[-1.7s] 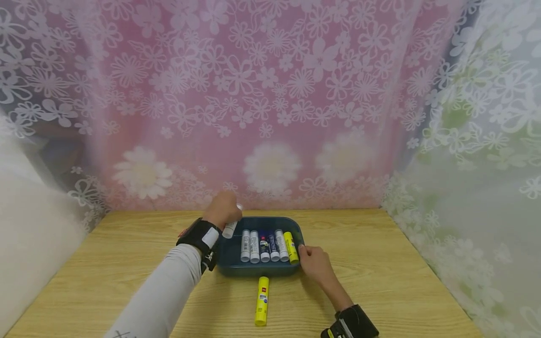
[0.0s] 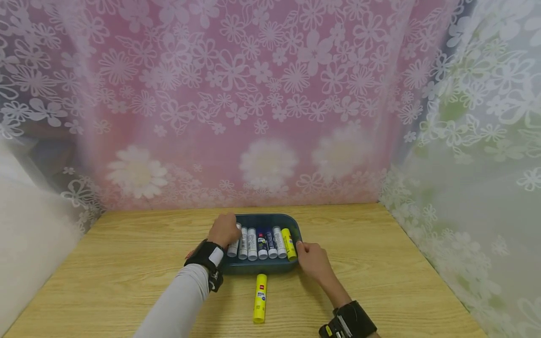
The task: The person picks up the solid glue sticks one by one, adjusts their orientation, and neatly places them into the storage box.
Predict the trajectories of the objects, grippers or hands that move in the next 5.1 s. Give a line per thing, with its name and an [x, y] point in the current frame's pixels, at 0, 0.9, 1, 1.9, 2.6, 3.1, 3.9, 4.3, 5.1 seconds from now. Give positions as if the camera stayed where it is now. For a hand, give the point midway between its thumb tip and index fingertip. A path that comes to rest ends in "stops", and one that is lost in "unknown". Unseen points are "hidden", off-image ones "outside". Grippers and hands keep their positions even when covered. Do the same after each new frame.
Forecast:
left hand: [239, 231] [241, 236] [241, 237] [241, 236] [254, 229] [273, 240] [272, 275] [267, 285] [271, 294]

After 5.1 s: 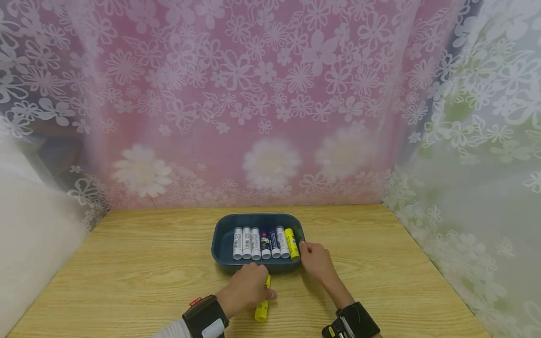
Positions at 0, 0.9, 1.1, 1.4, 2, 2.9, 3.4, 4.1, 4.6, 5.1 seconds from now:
yellow glue stick: [263, 298] [258, 296] [259, 296] [259, 295] [257, 296] [256, 294] [255, 290] [254, 284] [253, 278] [250, 263]
left hand: [274, 293] [266, 290] [266, 290] [266, 290] [266, 290] [265, 290] [265, 287] [263, 283] [262, 277] [259, 262]

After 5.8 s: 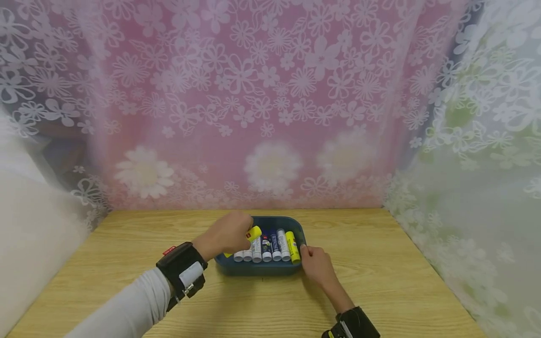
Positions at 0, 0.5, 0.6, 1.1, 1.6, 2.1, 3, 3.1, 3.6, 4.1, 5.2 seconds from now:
yellow glue stick: [243, 242] [236, 229] [234, 228] [231, 226] [230, 231] [229, 235] [232, 241] stops
left hand: [252, 241] [246, 227] [244, 225] [241, 223] [239, 225] [238, 231] [238, 234] stops

